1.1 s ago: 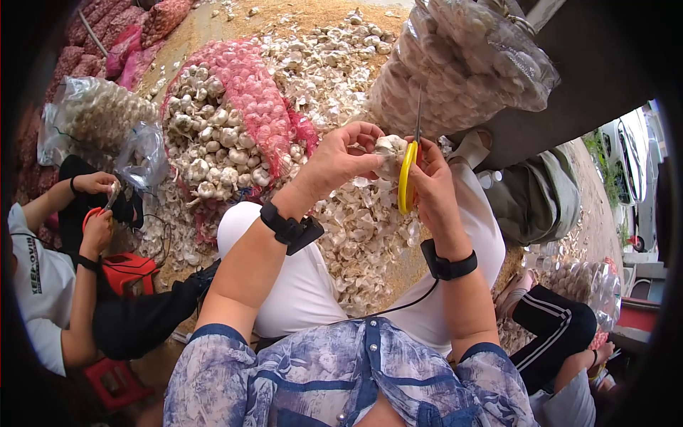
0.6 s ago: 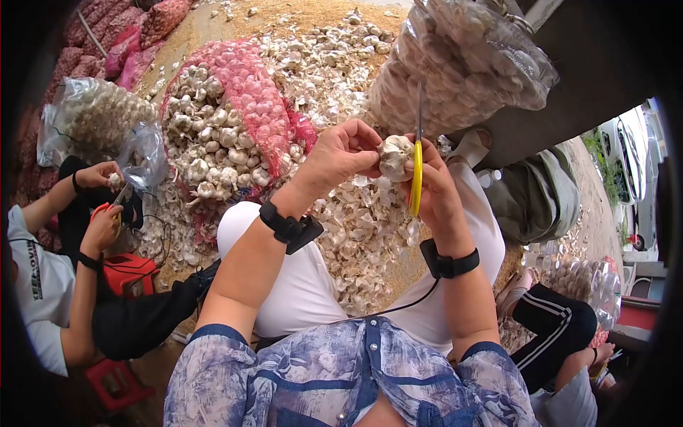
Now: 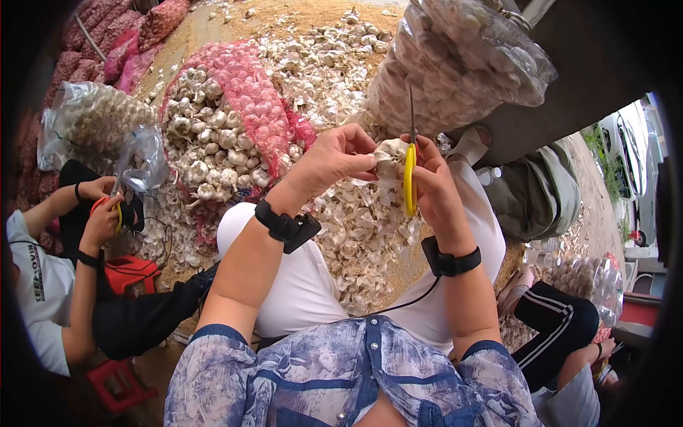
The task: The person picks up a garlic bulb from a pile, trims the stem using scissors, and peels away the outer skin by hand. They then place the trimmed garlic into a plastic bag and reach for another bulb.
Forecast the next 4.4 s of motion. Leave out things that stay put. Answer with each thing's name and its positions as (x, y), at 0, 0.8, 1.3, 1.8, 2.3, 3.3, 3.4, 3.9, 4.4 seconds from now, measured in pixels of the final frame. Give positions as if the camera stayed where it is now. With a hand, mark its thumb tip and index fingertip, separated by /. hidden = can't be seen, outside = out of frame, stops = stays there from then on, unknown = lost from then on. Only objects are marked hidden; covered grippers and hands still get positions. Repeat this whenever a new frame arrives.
yellow-handled scissors: (412, 153) (412, 151) (409, 151) (407, 151) (408, 151) (418, 149) (418, 149) (398, 153) (396, 154)
left hand: (376, 162)/(375, 150) (374, 152)/(374, 152) (373, 155)/(372, 158) (377, 153)/(376, 153) (370, 156)/(374, 156) (374, 155)/(371, 157) (370, 147)/(367, 149) (379, 164)/(372, 158) (371, 161)/(367, 157)
right hand: (404, 167)/(404, 137) (406, 168)/(406, 135) (402, 168)/(408, 133) (401, 170)/(402, 136) (403, 167)/(399, 140) (411, 160)/(413, 136) (410, 163)/(412, 138) (391, 170)/(400, 144) (388, 167)/(401, 148)

